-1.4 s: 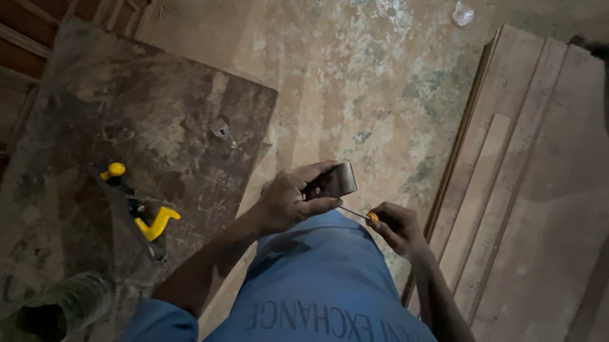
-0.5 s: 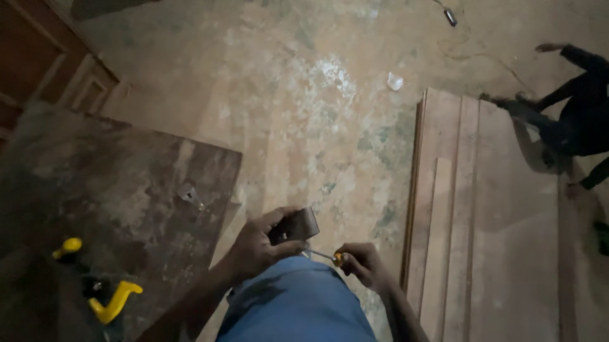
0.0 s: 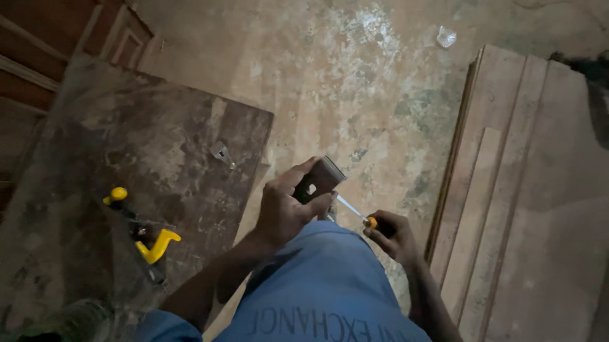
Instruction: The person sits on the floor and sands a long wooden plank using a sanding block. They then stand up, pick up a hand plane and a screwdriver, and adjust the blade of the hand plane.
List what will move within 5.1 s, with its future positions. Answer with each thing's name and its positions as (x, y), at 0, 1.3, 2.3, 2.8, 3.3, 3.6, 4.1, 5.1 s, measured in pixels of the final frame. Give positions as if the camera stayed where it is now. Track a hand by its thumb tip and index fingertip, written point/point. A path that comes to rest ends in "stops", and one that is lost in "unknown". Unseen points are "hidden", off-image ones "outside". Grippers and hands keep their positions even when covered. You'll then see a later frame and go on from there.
flat metal plane blade: (315, 184) (314, 185) (311, 186) (285, 184) (288, 187) (290, 184) (292, 184) (298, 186)
yellow-handled screwdriver: (366, 220) (368, 213) (369, 214) (360, 224) (361, 227) (361, 229) stops
left hand: (332, 195)/(317, 158) (335, 196)/(321, 162) (329, 195)/(315, 166) (280, 157)/(302, 159) (287, 164)/(305, 163) (291, 166)/(306, 165) (307, 181)/(312, 173) (311, 188)/(309, 177)
right hand: (366, 231)/(368, 227) (362, 220)/(373, 209) (365, 219)/(374, 210) (368, 236)/(370, 215) (369, 241)/(369, 220) (370, 240)/(369, 222) (368, 247)/(368, 228) (369, 241)/(364, 242)

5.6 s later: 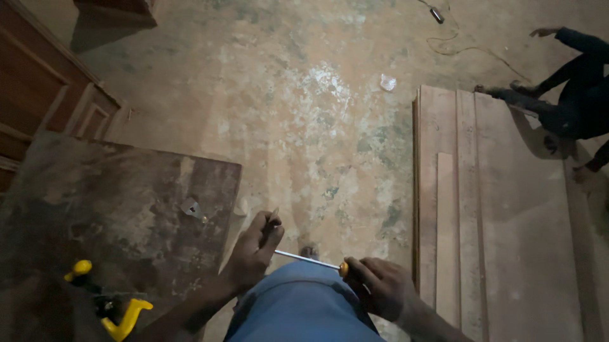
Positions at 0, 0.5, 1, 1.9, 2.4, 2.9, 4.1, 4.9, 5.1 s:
flat metal plane blade: (266, 234) (269, 235) (271, 220) (259, 241) (262, 245) (272, 250) (283, 246) (278, 225) (281, 225)
yellow-handled screwdriver: (338, 267) (333, 284) (337, 279) (337, 290) (337, 298) (336, 308) (345, 310) (364, 256) (362, 246)
left hand: (280, 229)/(279, 228) (283, 231)/(280, 226) (283, 218)/(282, 226) (276, 229)/(277, 247) (281, 239)/(281, 245) (287, 244)/(284, 243) (297, 246)/(290, 245) (288, 231)/(270, 214) (293, 229)/(273, 215)
right hand: (345, 283)/(347, 268) (339, 296)/(343, 293) (341, 302)/(344, 283) (341, 310)/(343, 286) (339, 317)/(349, 301) (336, 318)/(346, 315) (346, 324)/(347, 308) (366, 271)/(369, 263) (363, 257)/(366, 246)

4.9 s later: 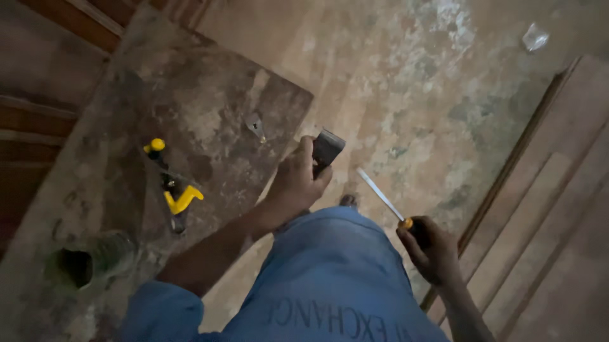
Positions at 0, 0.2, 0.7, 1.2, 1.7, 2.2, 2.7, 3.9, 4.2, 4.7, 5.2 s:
flat metal plane blade: (322, 160) (325, 160) (323, 176) (267, 205) (205, 230) (203, 186) (230, 179) (176, 171) (174, 172) (185, 151) (186, 156)
yellow-handled screwdriver: (402, 219) (403, 208) (386, 195) (341, 175) (239, 173) (183, 172) stops
hand plane with yellow handles: (167, 183) (167, 183) (167, 183) (167, 183) (167, 183) (167, 183) (149, 178) (185, 153) (194, 151) (194, 134) (208, 131)
left hand: (330, 169)/(316, 145) (336, 168)/(320, 147) (337, 178)/(316, 159) (277, 204)/(265, 195) (202, 222)/(195, 215) (154, 186)/(159, 181) (152, 180)/(136, 170) (203, 191)/(172, 158) (208, 187)/(178, 150) (209, 170)/(167, 123) (213, 170)/(186, 122)
right hand: (399, 235)/(405, 228) (400, 219)/(409, 210) (380, 196)/(389, 185) (336, 192)/(338, 184) (240, 186)/(243, 175) (197, 184)/(199, 185) (230, 185)/(231, 184) (190, 198)/(181, 170) (194, 200)/(180, 173) (198, 179)/(194, 161) (196, 185)/(192, 166)

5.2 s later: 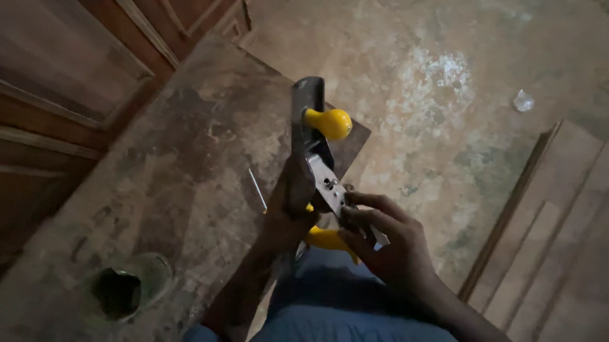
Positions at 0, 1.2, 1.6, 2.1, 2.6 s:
flat metal plane blade: (338, 199) (419, 266) (434, 275) (387, 261) (296, 215)
hand plane with yellow handles: (309, 171) (417, 213) (432, 223) (379, 211) (285, 197)
left hand: (317, 213)/(298, 159) (390, 261)/(392, 196) (410, 270)/(405, 204) (352, 255)/(360, 198) (283, 229)/(270, 186)
right hand: (344, 231)/(345, 211) (430, 256)/(420, 247) (453, 262)/(439, 254) (391, 250)/(386, 242) (305, 219)/(298, 207)

